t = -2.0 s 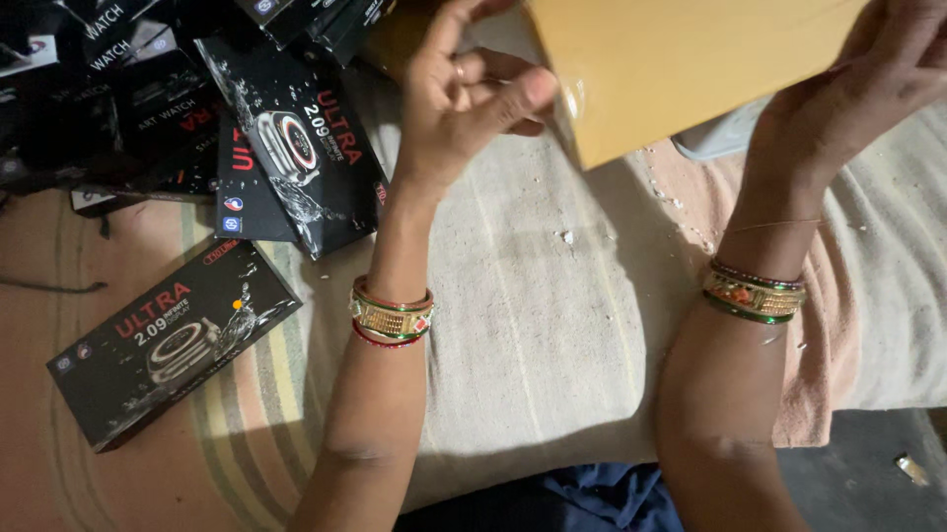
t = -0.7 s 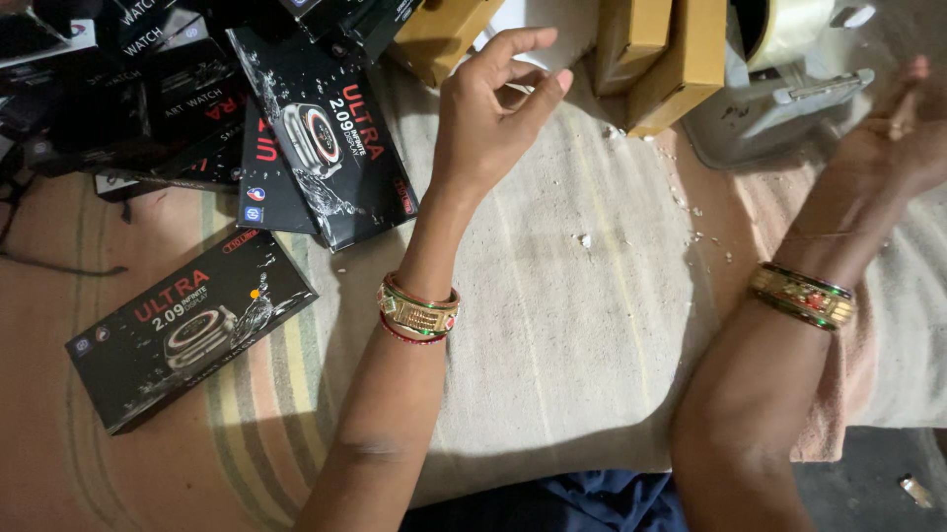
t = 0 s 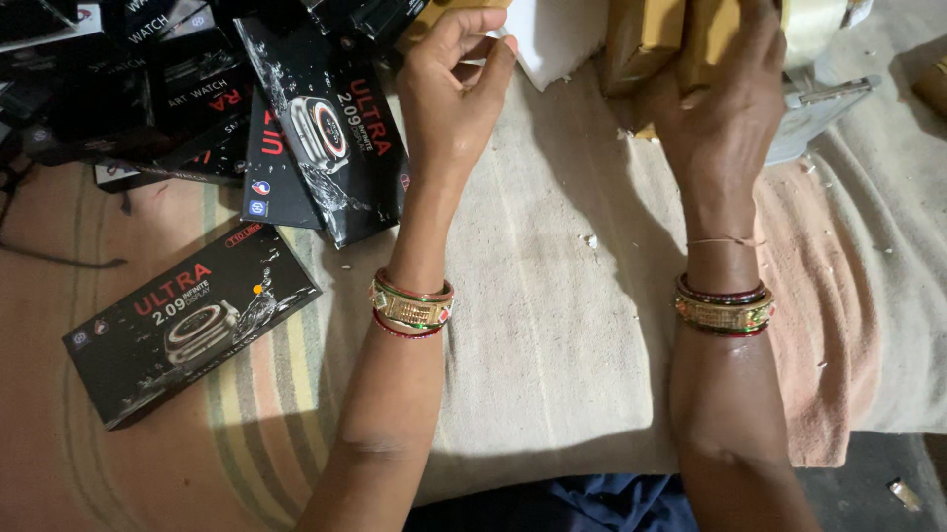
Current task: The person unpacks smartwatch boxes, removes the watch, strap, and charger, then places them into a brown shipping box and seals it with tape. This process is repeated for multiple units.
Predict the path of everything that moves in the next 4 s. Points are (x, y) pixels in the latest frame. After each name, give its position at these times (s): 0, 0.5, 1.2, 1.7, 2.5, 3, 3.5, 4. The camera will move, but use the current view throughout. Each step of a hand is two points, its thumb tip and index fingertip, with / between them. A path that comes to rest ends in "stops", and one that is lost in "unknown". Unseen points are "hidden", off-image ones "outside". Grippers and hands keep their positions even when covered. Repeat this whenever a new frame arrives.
brown cardboard shipping box: (710, 44) (801, 20) (789, 51) stops
brown shipping box with end flap: hidden hidden hidden hidden (599, 57) (627, 51) (641, 53) (547, 3)
black smartwatch box lid: hidden hidden hidden (459, 46) (562, 149) (580, 197) (579, 184) (546, 123)
left hand: (512, 40)/(503, 17) (508, 35)/(499, 9) (360, 8)/outside (405, 57)/(425, 79) (538, 115)/outside (564, 73)/outside (540, 36)/outside outside
right hand: (695, 68)/outside (785, 55)/(893, 9) (709, 31)/(734, 6) (585, 115)/(599, 54) (562, 205)/(577, 87) (547, 203)/(585, 77) (556, 203)/(585, 89) (550, 206)/(593, 51)

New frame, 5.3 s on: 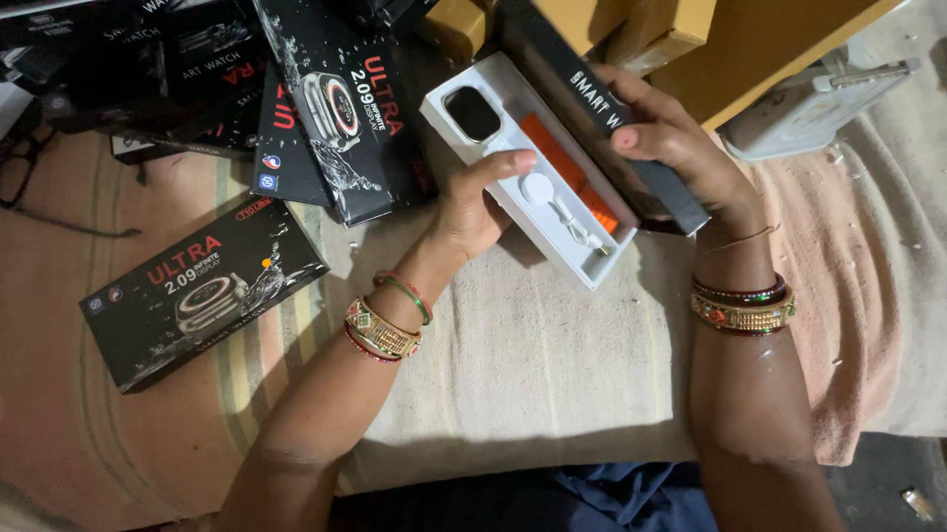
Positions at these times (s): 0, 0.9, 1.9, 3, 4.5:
black smartwatch box lid: (599, 111) (660, 104) (616, 92) (600, 172) (600, 172)
white smartwatch box tray: (528, 170) (545, 135) (347, 74) (482, 142) (391, 123)
white charging cable: (562, 211) (563, 165) (555, 171) (610, 98) (411, 178)
orange ribbed strap: (562, 166) hidden (494, 143) hidden hidden
left hand: (520, 160)/(530, 145) (573, 101)/outside (315, 98)/outside (431, 94)/(502, 59) (305, 75)/(388, 8)
right hand: (623, 141)/(589, 81) (648, 134)/(645, 32) (562, 162)/(572, 165) (636, 132)/(649, 135) (636, 153)/(623, 136)

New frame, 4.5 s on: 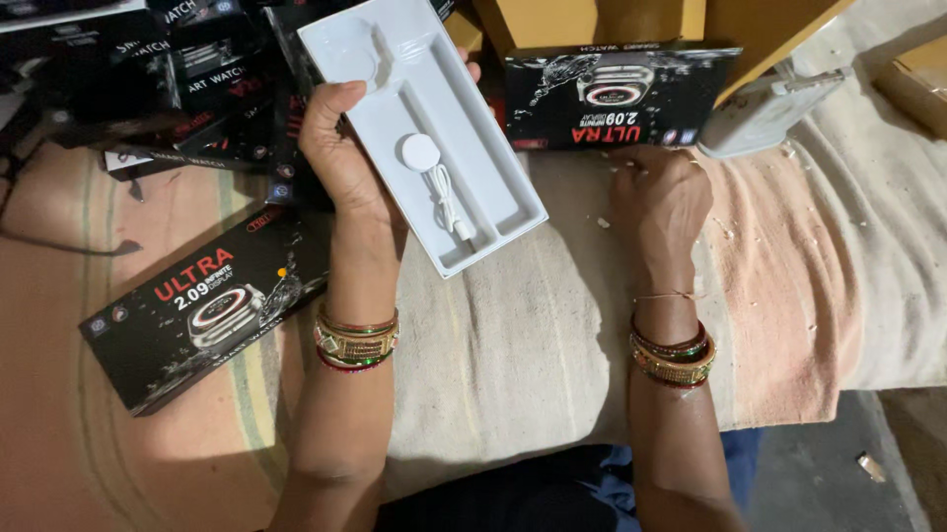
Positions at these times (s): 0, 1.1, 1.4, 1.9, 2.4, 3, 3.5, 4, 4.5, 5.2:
white smartwatch box tray: (423, 133) (436, 134) (481, 160) (522, 176) (521, 171) (533, 195) (523, 219) (518, 217) (514, 216) (407, 161)
smartwatch body: hidden (807, 162) (688, 144) (650, 141) (669, 158) (670, 158) (538, 132) (523, 132) (522, 122) (355, 62)
white charging cable: (436, 185) (446, 191) (483, 215) (516, 224) (517, 220) (519, 242) (499, 262) (496, 265) (495, 256) (408, 214)
left hand: (350, 87)/(421, 28) (370, 88)/(454, 39) (435, 111)/(495, 72) (483, 117)/(542, 99) (482, 117)/(543, 93) (504, 128)/(568, 115) (493, 103)/(554, 114) (487, 110)/(537, 120) (471, 95)/(523, 96) (293, 49)/(420, 76)
right hand: (631, 162)/(618, 148) (837, 164)/(826, 146) (732, 124)/(715, 112) (698, 134)/(672, 99) (729, 129)/(658, 103) (703, 113)/(653, 101) (533, 125)/(519, 83) (533, 121)/(532, 90) (521, 138)/(523, 87) (517, 206)/(506, 158)

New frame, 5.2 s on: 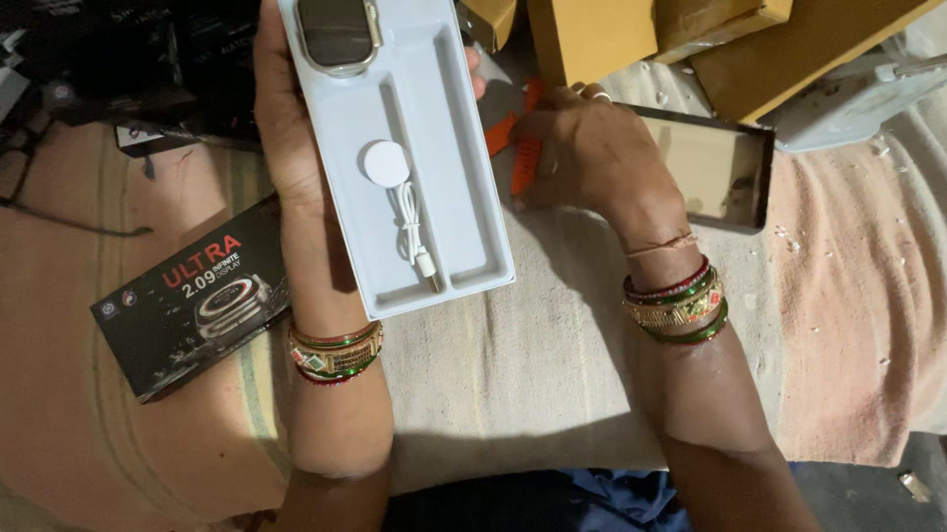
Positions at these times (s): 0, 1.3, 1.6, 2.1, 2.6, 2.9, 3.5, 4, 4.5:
black smartwatch box lid: (692, 166) (692, 166) (692, 166) (692, 166) (692, 166) (692, 166) (598, 177) (601, 187) (479, 173)
white smartwatch box tray: (400, 148) (388, 143) (377, 136) (414, 150) (419, 151) (423, 147) (415, 135) (445, 137) (476, 155)
smartwatch body: (336, 30) (308, 37) (289, 31) (351, 40) (355, 42) (359, 37) (344, 31) (379, 40) (445, 68)
white charging cable: (402, 207) (393, 189) (389, 186) (417, 206) (423, 204) (426, 199) (422, 190) (452, 187) hidden
orange ribbed strap: (527, 148) (431, 146) (422, 134) (458, 166) (463, 168) (464, 155) (458, 148) (486, 152) hidden
orange strap with buckle: (499, 136) (499, 136) (516, 114) (547, 74) (462, 176) (471, 174) (468, 167) (495, 167) hidden
left hand: (263, 15)/(413, 46) (235, 14)/(385, 22) (220, 16)/(359, 21) (281, 16)/(403, 14) (292, 19)/(364, 7) (293, 16)/(426, 14) (279, 7)/(422, 8) (317, 30)/(443, 13) (395, 64)/(440, 23)
right hand: (534, 194)/(523, 140) (527, 98)/(515, 92) (509, 165)/(509, 154) (543, 76)/(555, 64) (530, 177)/(468, 151) (614, 116)/(605, 61) (621, 193)/(645, 139) (632, 250)/(654, 148) (520, 222)/(590, 126)

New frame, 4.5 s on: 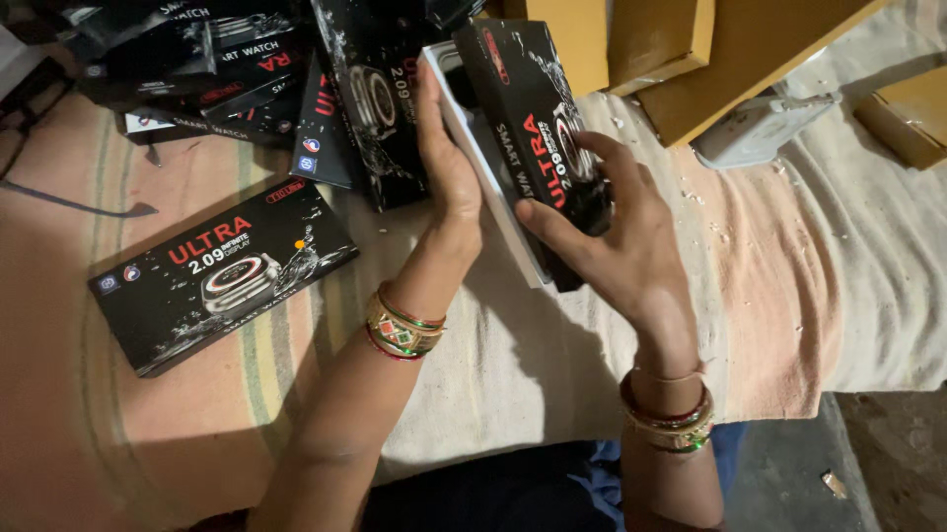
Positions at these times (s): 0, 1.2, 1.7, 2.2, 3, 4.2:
brown shipping box with end flap: (570, 41) (570, 41) (570, 41) (570, 41) (556, 116) (519, 137)
black smartwatch box lid: (540, 148) (716, 94) (763, 113) (861, 141) (890, 116) (748, 65)
white smartwatch box tray: (481, 163) hidden hidden (794, 121) (792, 98) hidden
left hand: (417, 78)/(456, 48) (541, 101)/(516, 76) unknown
right hand: (530, 215)/(587, 139) (765, 59)/(711, 67) (768, 116)/(751, 100) (818, 147)/(834, 74) (942, 70)/(889, 73) (901, 4)/(879, 51)

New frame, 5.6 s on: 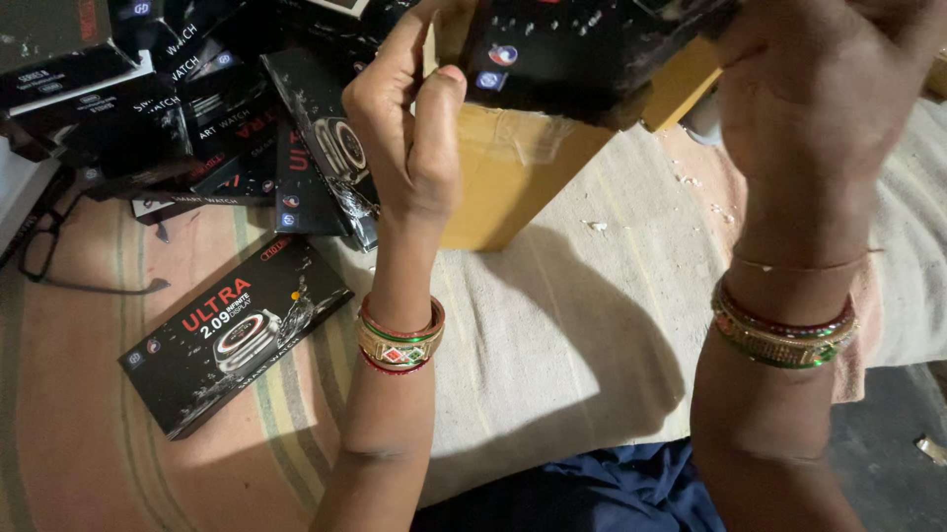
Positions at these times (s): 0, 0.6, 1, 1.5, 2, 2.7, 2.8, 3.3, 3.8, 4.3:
brown shipping box with end flap: (511, 155) (516, 154) (510, 150) (512, 151) (508, 151) (529, 146) (562, 140) (568, 142) (569, 140) (569, 134)
black smartwatch box lid: (592, 44) (534, 49) (527, 86) (527, 86) hidden hidden hidden hidden hidden hidden
left hand: (439, 75)/(463, 13) (429, 62)/(452, 3) (430, 53)/(466, 13) (452, 47)/(461, 15) (497, 62)/(484, 23) (511, 94)/(502, 34) (532, 88)/(520, 37) (558, 94)/(564, 70) (580, 102)/(568, 71) (573, 98)/(558, 73)
right hand: outside/(740, 51) (619, 8)/(641, 1) (601, 38)/outside (607, 71)/(611, 35) (596, 87)/(595, 49) (557, 139)/(630, 41) (576, 128)/(653, 29) (580, 131)/(645, 44) (589, 119)/(627, 63) (845, 28)/(840, 33)

